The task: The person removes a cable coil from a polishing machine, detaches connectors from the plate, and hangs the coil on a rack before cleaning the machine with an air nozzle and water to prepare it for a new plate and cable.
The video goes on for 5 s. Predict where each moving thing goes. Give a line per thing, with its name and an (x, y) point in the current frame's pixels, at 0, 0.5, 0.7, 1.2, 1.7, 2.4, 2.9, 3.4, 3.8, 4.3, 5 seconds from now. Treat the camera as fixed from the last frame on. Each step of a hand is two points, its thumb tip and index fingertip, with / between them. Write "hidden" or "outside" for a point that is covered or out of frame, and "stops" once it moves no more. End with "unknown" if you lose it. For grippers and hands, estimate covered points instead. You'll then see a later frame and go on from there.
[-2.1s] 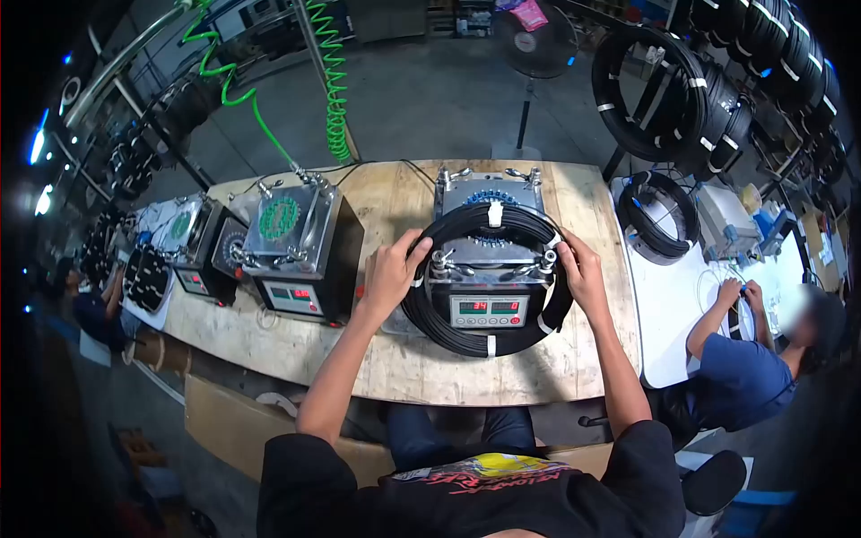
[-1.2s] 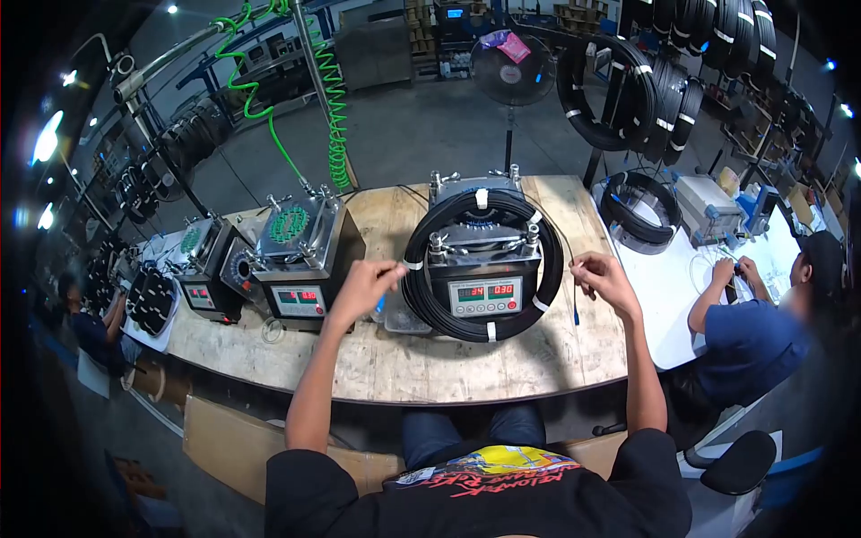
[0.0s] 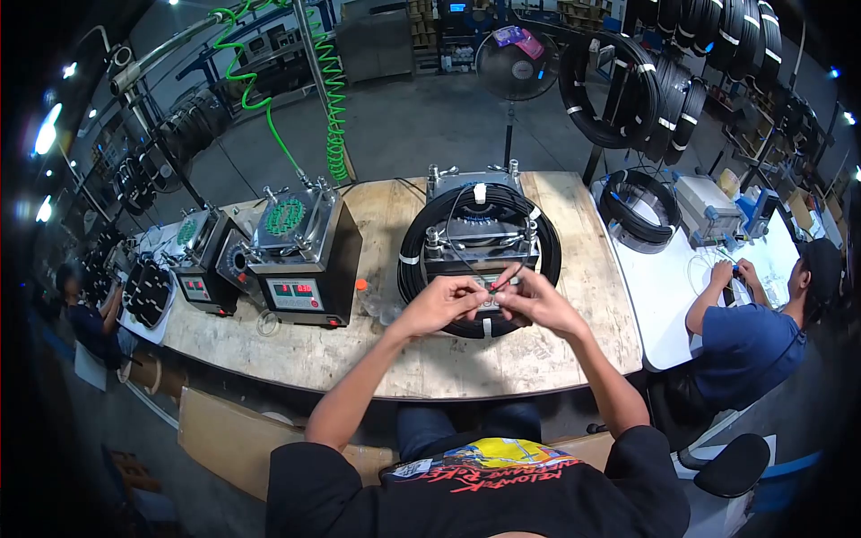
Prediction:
left hand: (484, 295)/(485, 299) (406, 208)/(406, 199) (422, 203)/(422, 200) (426, 173)/(435, 168) (456, 158)/(450, 158) (455, 167)/(452, 171) stops
right hand: (497, 293)/(499, 288) (548, 191)/(545, 187) (529, 184)/(525, 184) (516, 159)/(512, 156) (496, 164)/(494, 157) (500, 178)/(490, 176) (497, 174)/(489, 175) (499, 175)/(490, 176) (493, 175)/(485, 174) (484, 176)/(474, 171) (488, 180)/(483, 169)

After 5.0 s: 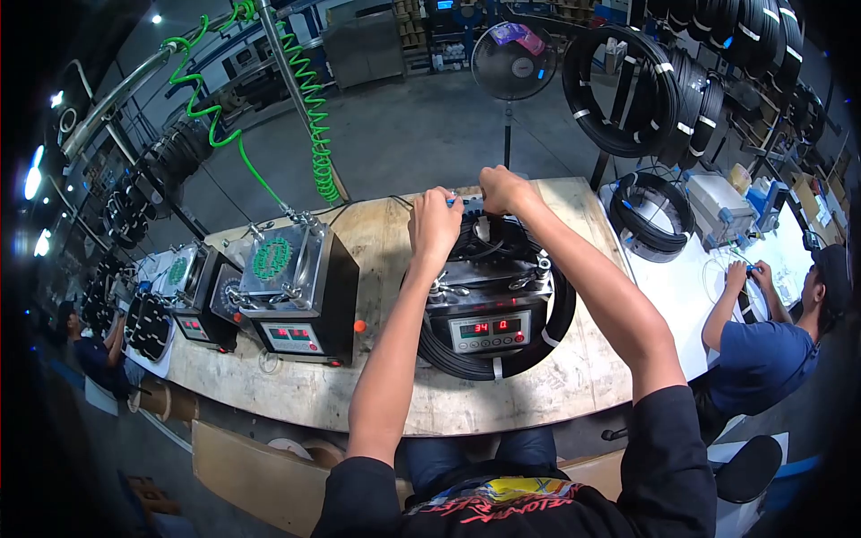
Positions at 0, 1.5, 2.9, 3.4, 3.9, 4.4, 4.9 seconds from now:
left hand: (457, 199)/(448, 198) (464, 211)/(459, 204) (497, 210)/(499, 206) (495, 210)/(497, 206) (491, 209)/(497, 201) (467, 182)/(460, 170) (424, 181)/(420, 191)
right hand: (492, 208)/(486, 193) (499, 196)/(492, 185) (528, 170)/(525, 164) (518, 172)/(513, 174) (530, 172)/(536, 162) (510, 222)/(501, 216) (513, 221)/(505, 215)

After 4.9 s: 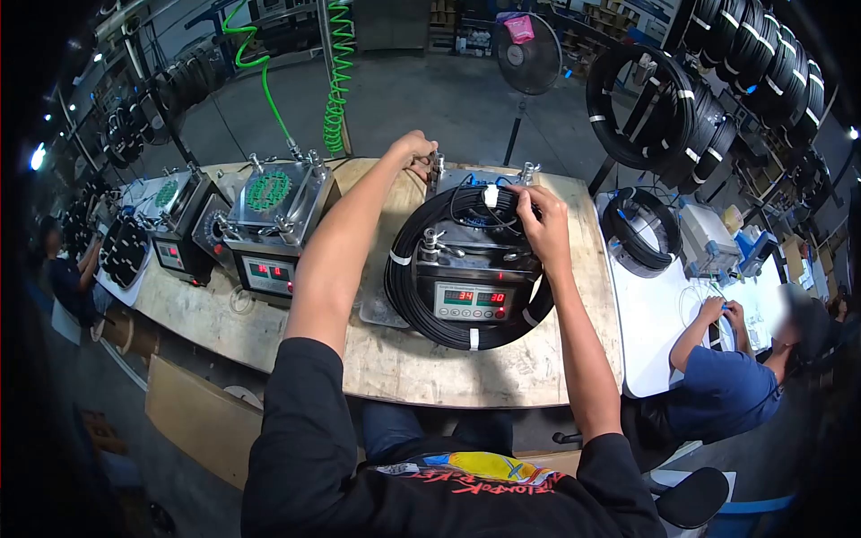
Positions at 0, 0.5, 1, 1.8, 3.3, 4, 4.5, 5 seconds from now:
left hand: (436, 145)/(429, 155) (431, 146)/(426, 151) (425, 149)/(415, 141) (431, 249)/(420, 252) (416, 245)/(408, 219) stops
right hand: (522, 194)/(514, 188) (523, 193)/(513, 187) (523, 194)/(514, 187) (525, 195)/(516, 188) (557, 273)/(569, 257) (563, 265)/(569, 248) (503, 319)/(503, 286) (498, 318)/(500, 276)

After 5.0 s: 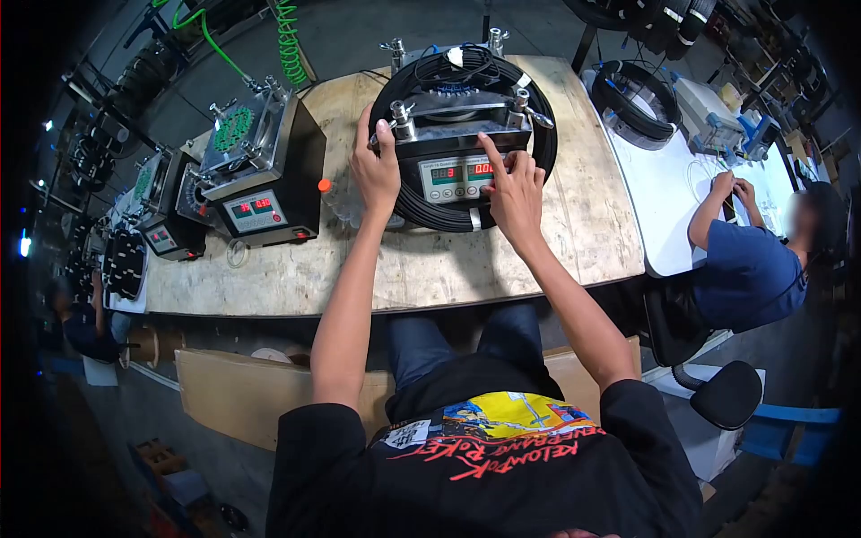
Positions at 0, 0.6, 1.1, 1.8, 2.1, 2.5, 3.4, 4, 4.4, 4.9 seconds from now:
left hand: (384, 122)/(374, 105) (389, 124)/(383, 129) (356, 93)/(359, 96) (386, 41)/(385, 49) (386, 47)/(375, 52) (394, 59)/(389, 48) (383, 67)/(382, 58) (358, 90)/(367, 121) (358, 126)/(367, 125) (380, 129)/(378, 137)
right hand: (494, 190)/(484, 138) (538, 121)/(546, 115) (549, 80)/(552, 108) (507, 27)/(504, 29) (504, 28)/(495, 30) (512, 29)/(497, 39) (519, 44)/(505, 46) (559, 82)/(537, 99) (572, 110)/(564, 104) (537, 117)/(541, 121)

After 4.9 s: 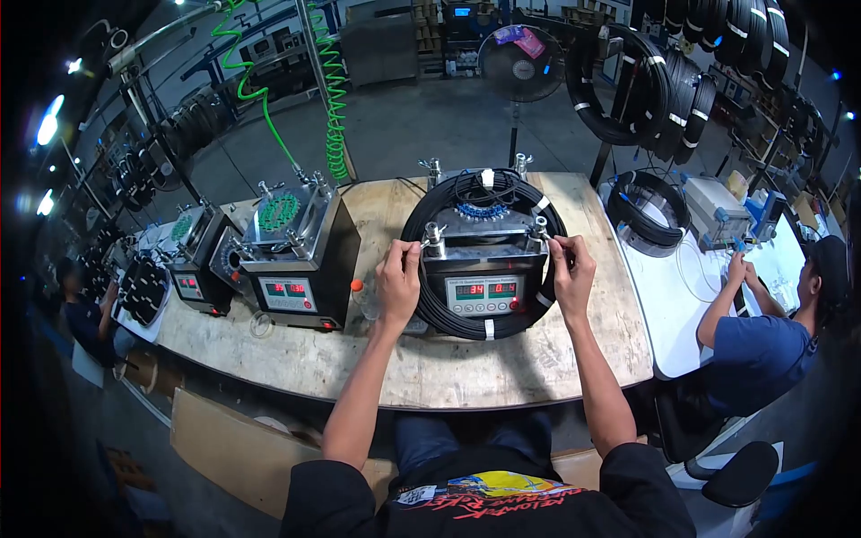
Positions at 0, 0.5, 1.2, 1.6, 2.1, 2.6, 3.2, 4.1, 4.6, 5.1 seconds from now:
left hand: (415, 246)/(413, 253) (411, 232)/(407, 239) (425, 154)/(429, 166) (430, 156)/(416, 152) (433, 162)/(434, 170) (438, 175)/(427, 165) (419, 220)/(415, 206) (438, 293)/(394, 275) (477, 319)/(413, 307) (469, 320)/(413, 307)
right hand: (552, 242)/(556, 245) (565, 218)/(566, 238) (530, 149)/(526, 166) (526, 156)/(529, 155) (539, 155)/(532, 160) (524, 179)/(521, 167) (563, 210)/(548, 206) (535, 284)/(561, 265) (510, 307)/(558, 291) (513, 313)/(555, 295)

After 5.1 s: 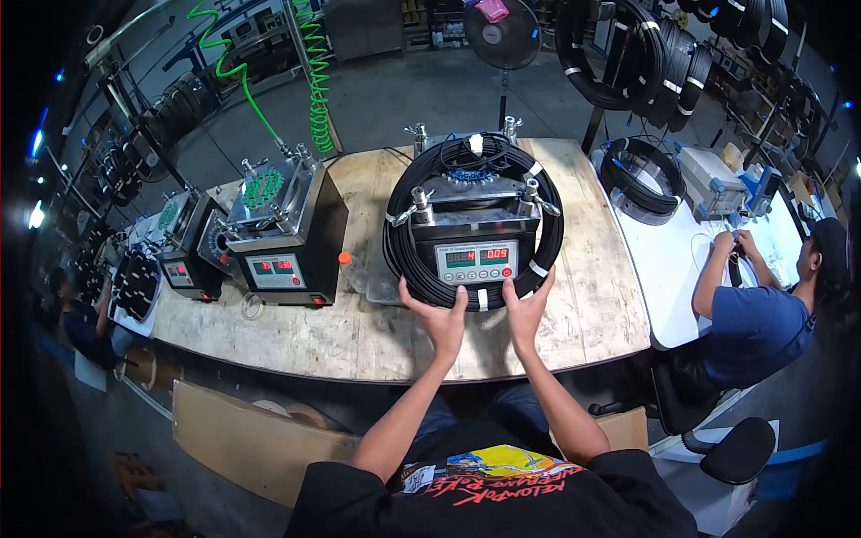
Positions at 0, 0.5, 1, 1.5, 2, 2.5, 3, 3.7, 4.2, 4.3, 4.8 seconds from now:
left hand: (461, 288)/(403, 277) (413, 241)/(381, 225) (392, 233)/(386, 223) (417, 164)/(417, 163) (422, 161)/(419, 157) (395, 176)/(406, 163) (412, 213)/(396, 191) (410, 232)/(383, 220) (432, 269)/(383, 254) (437, 274)/(386, 259) (441, 278)/(388, 260)
right hand: (506, 280)/(549, 262) (540, 230)/(544, 224) (556, 220)/(545, 222) (527, 160)/(525, 155) (518, 144)/(516, 147) (539, 162)/(531, 159) (549, 179)/(539, 181) (545, 221)/(556, 204) (537, 243)/(553, 225) (535, 249)/(554, 230) (531, 254)/(551, 236)

